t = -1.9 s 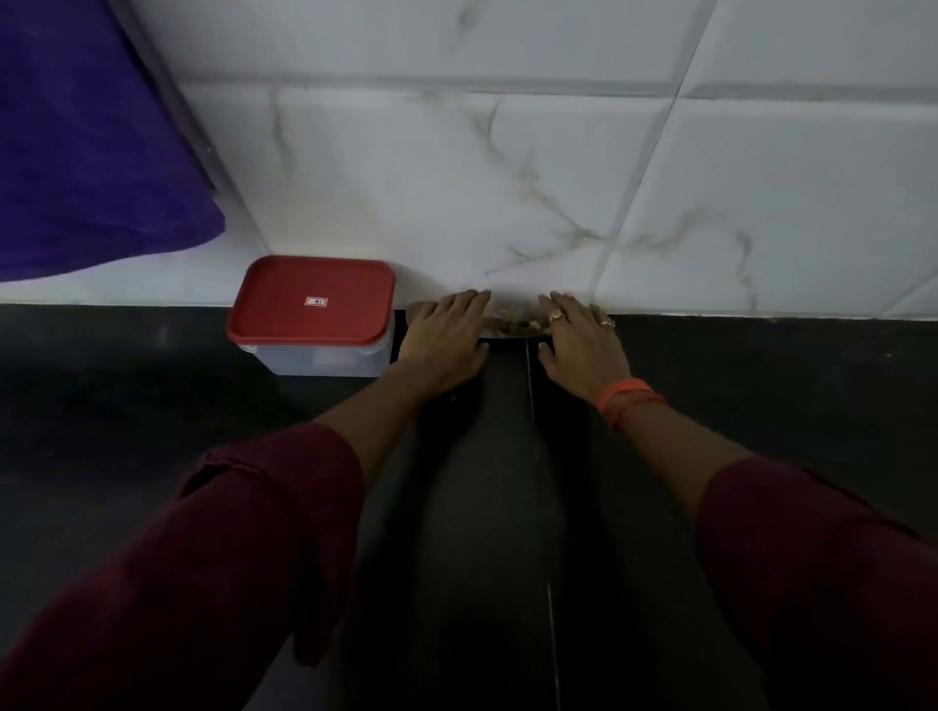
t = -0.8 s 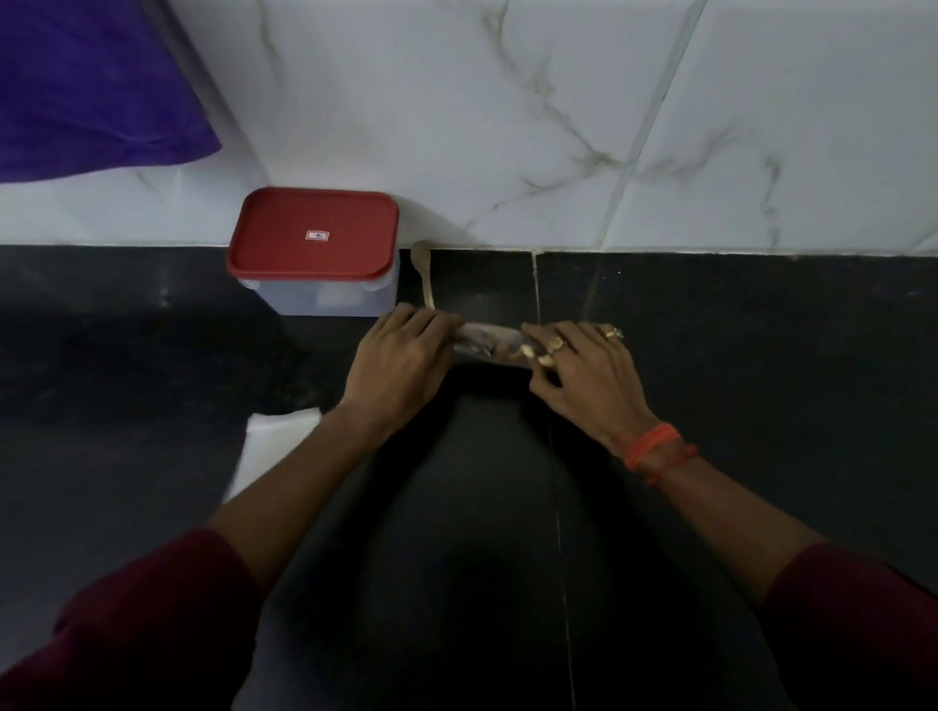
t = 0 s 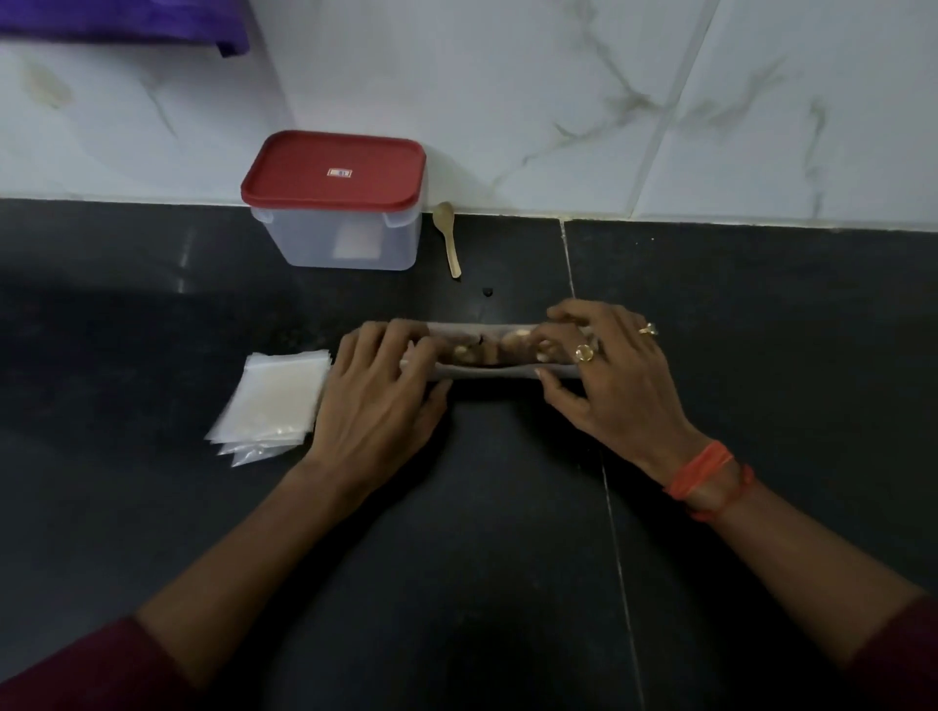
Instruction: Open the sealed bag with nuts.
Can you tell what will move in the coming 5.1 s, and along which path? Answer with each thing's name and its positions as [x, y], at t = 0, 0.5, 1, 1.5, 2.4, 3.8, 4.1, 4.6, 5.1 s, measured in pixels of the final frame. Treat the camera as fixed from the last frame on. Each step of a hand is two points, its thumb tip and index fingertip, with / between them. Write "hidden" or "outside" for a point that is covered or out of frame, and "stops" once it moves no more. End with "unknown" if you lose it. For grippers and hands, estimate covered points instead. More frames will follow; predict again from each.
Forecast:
clear zip bag of nuts: [494, 350] [489, 363] [492, 399] [494, 419] [498, 418] [508, 318] [507, 305] [515, 326] [515, 340]
left hand: [442, 389]/[429, 348] [471, 418]/[455, 387] [487, 461]/[460, 419] [488, 482]/[473, 455] [402, 404]/[387, 399] [451, 266]/[447, 263] [430, 252]/[441, 242] [425, 274]/[415, 245] [433, 296]/[466, 250]
right hand: [550, 363]/[551, 325] [530, 398]/[535, 373] [521, 441]/[531, 419] [514, 475]/[508, 460] [581, 428]/[617, 423] [596, 260]/[593, 269] [627, 247]/[647, 226] [629, 263]/[647, 238] [620, 277]/[593, 289]

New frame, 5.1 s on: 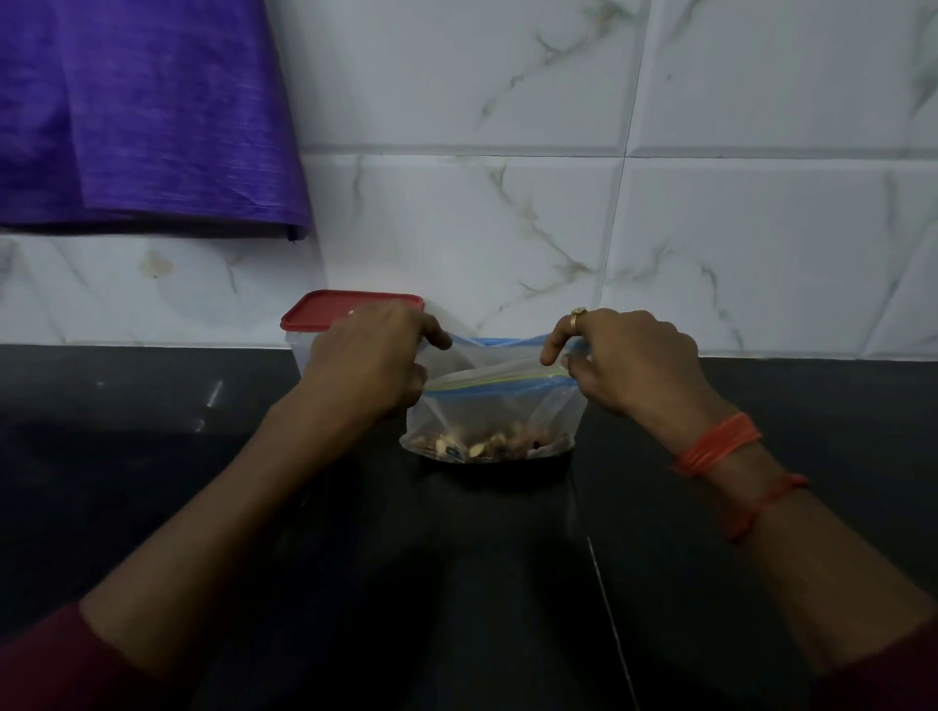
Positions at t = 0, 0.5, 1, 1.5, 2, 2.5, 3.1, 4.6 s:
clear zip bag of nuts: [491, 402] [490, 399] [493, 399] [495, 404] [496, 399] [491, 395] [494, 378] [490, 382]
left hand: [424, 364]/[450, 331] [418, 376]/[438, 335] [429, 331]/[424, 342] [420, 338]/[419, 360] [415, 346]/[423, 353] [423, 348]/[433, 350] [407, 349]/[405, 333] [439, 344]/[431, 337]
right hand: [569, 346]/[548, 355] [563, 383]/[544, 317] [554, 328]/[563, 331] [560, 331]/[555, 356] [575, 343]/[573, 346] [573, 348]/[577, 328] [581, 362]/[608, 344] [549, 355]/[556, 347]

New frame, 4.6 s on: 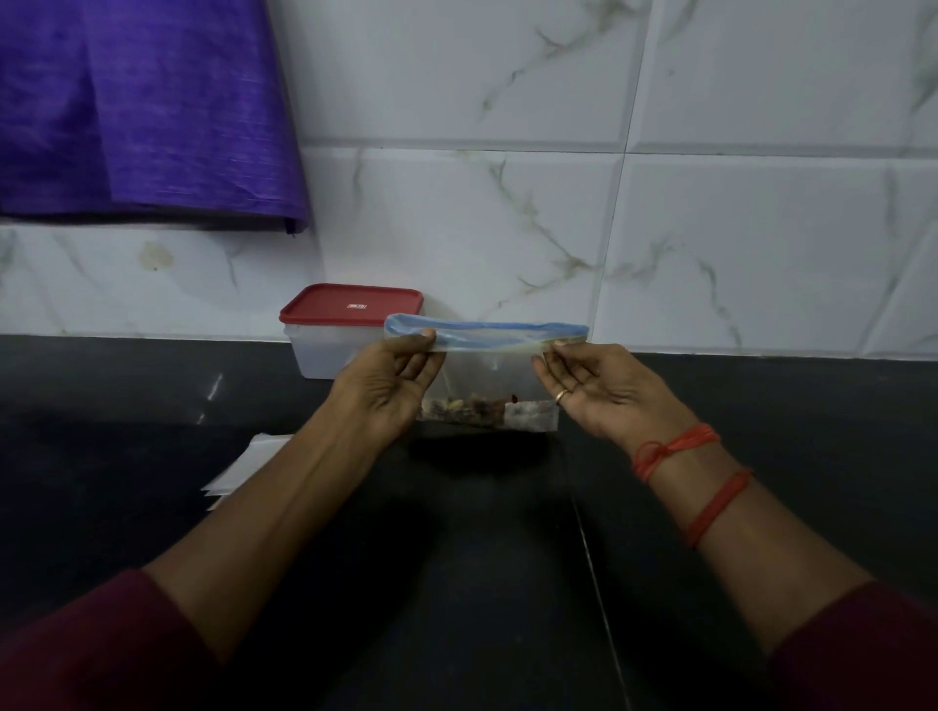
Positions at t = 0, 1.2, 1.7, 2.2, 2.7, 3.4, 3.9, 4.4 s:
clear zip bag of nuts: [487, 375] [481, 397] [486, 390] [486, 398] [490, 417] [492, 395] [499, 392] [489, 383]
left hand: [437, 337]/[429, 330] [428, 384]/[436, 337] [425, 367]/[407, 335] [418, 351]/[420, 362] [418, 362]/[416, 376] [426, 365]/[435, 349] [429, 387]/[416, 351] [412, 371]/[406, 334]
right hand: [546, 349]/[553, 341] [545, 374]/[533, 354] [564, 360]/[566, 345] [562, 356]/[559, 377] [552, 369]/[558, 381] [552, 368]/[566, 344] [580, 382]/[583, 364] [571, 379]/[557, 346]

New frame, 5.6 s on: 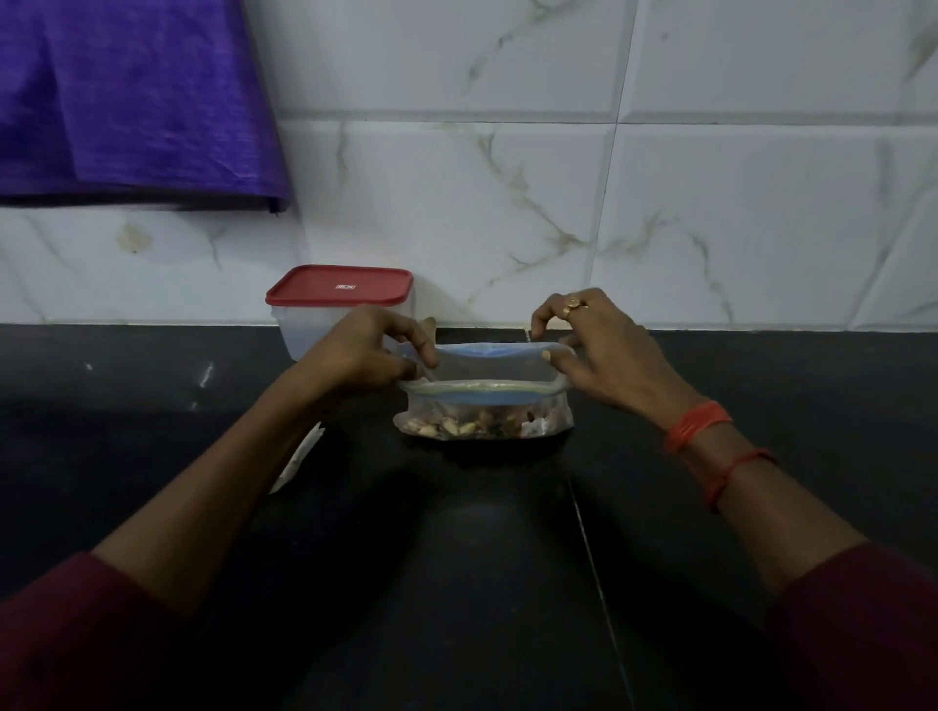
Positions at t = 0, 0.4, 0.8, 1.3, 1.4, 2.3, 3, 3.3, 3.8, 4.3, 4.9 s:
left hand: [417, 371]/[430, 363] [420, 391]/[439, 351] [411, 359]/[408, 349] [418, 346]/[417, 363] [418, 344]/[412, 367] [406, 388]/[396, 398] [409, 377]/[418, 344] [406, 383]/[430, 364] [433, 389]/[421, 403] [432, 392]/[430, 400] [432, 372]/[420, 390]
right hand: [543, 356]/[535, 340] [542, 392]/[532, 345] [542, 346]/[555, 337] [545, 347]/[549, 374] [546, 346]/[554, 371] [550, 384]/[555, 385] [566, 378]/[559, 357] [565, 387]/[550, 355] [543, 388]/[557, 379] [538, 389]/[542, 374] [549, 372]/[541, 386]

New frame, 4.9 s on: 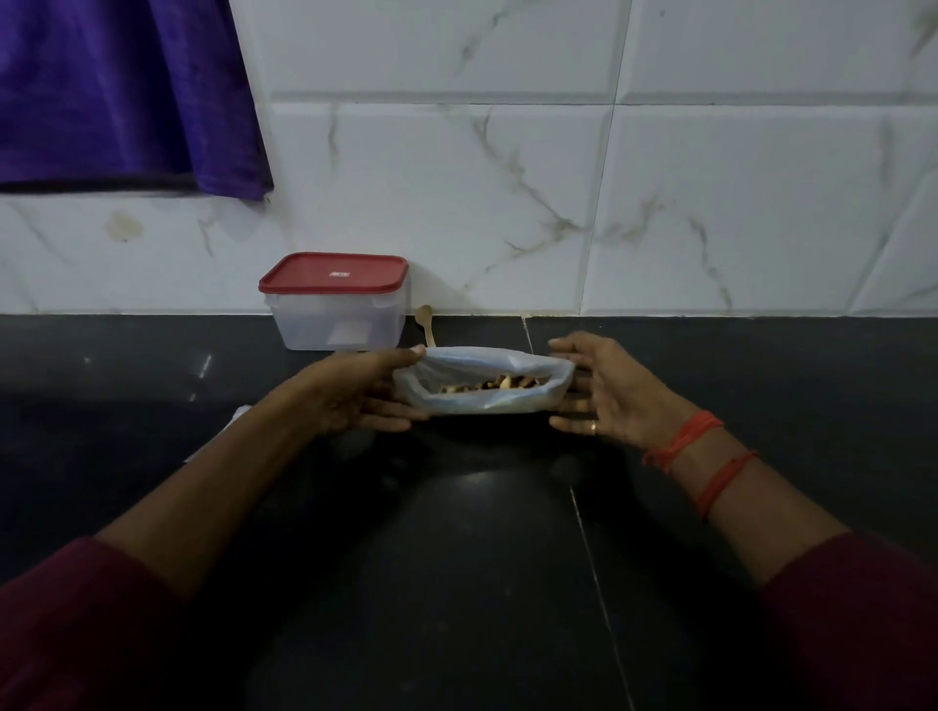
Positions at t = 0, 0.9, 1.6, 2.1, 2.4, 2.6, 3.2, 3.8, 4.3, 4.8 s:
clear zip bag of nuts: [482, 381] [482, 390] [479, 397] [485, 396] [485, 396] [489, 392] [483, 379] [483, 398] [479, 393] [482, 401]
left hand: [426, 358]/[415, 377] [406, 374]/[440, 375] [409, 378]/[411, 361] [418, 387]/[410, 370] [410, 383]/[405, 389] [409, 370]/[412, 379] [415, 341]/[417, 373] [406, 395]/[416, 382] [391, 406]/[418, 369] [432, 388]/[433, 366]
right hand: [545, 358]/[537, 372] [548, 383]/[508, 381] [535, 379]/[536, 356] [555, 375]/[540, 370] [545, 374]/[559, 371] [544, 366]/[550, 373] [552, 346]/[555, 367] [547, 389]/[547, 368] [570, 401]/[563, 386] [534, 373]/[535, 353]

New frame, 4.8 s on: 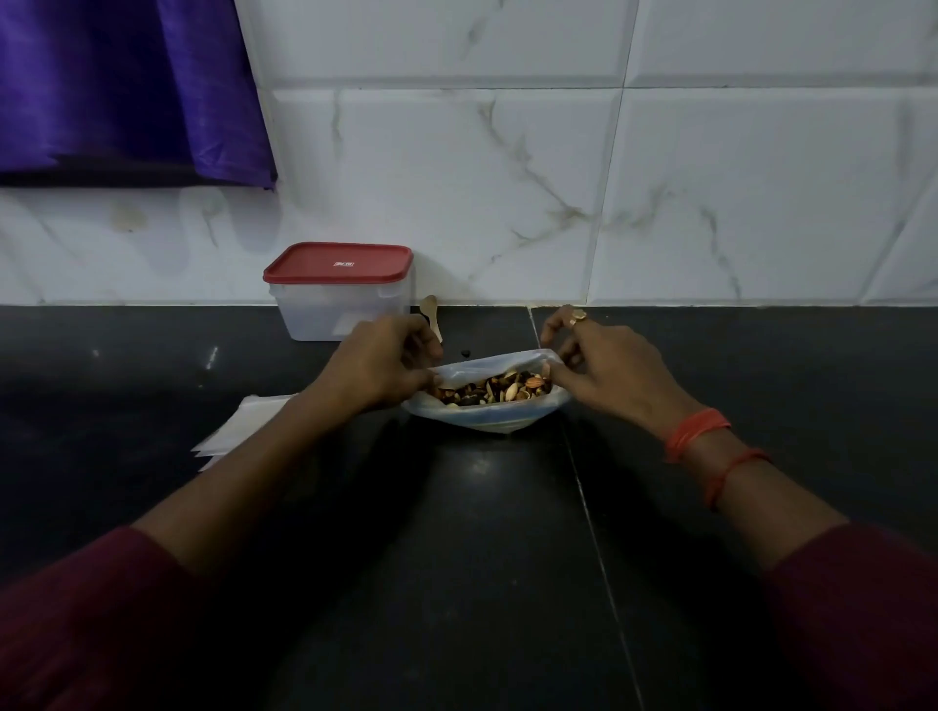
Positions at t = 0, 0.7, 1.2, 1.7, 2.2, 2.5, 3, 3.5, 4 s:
clear zip bag of nuts: [488, 391] [495, 388] [497, 385] [485, 392] [485, 394] [483, 394] [481, 387] [477, 368] [466, 378]
left hand: [438, 378]/[439, 356] [465, 417]/[463, 390] [448, 405]/[448, 401] [441, 384]/[433, 374] [442, 383]/[452, 353] [445, 381]/[452, 354] [439, 371]/[437, 356] [419, 362]/[427, 325] [398, 315]/[402, 299]
right hand: [541, 362]/[542, 342] [531, 413]/[528, 389] [529, 420]/[536, 399] [539, 380]/[531, 372] [528, 377]/[500, 349] [507, 357]/[481, 340] [527, 363]/[501, 358] [532, 368]/[497, 322] [477, 304]/[464, 306]

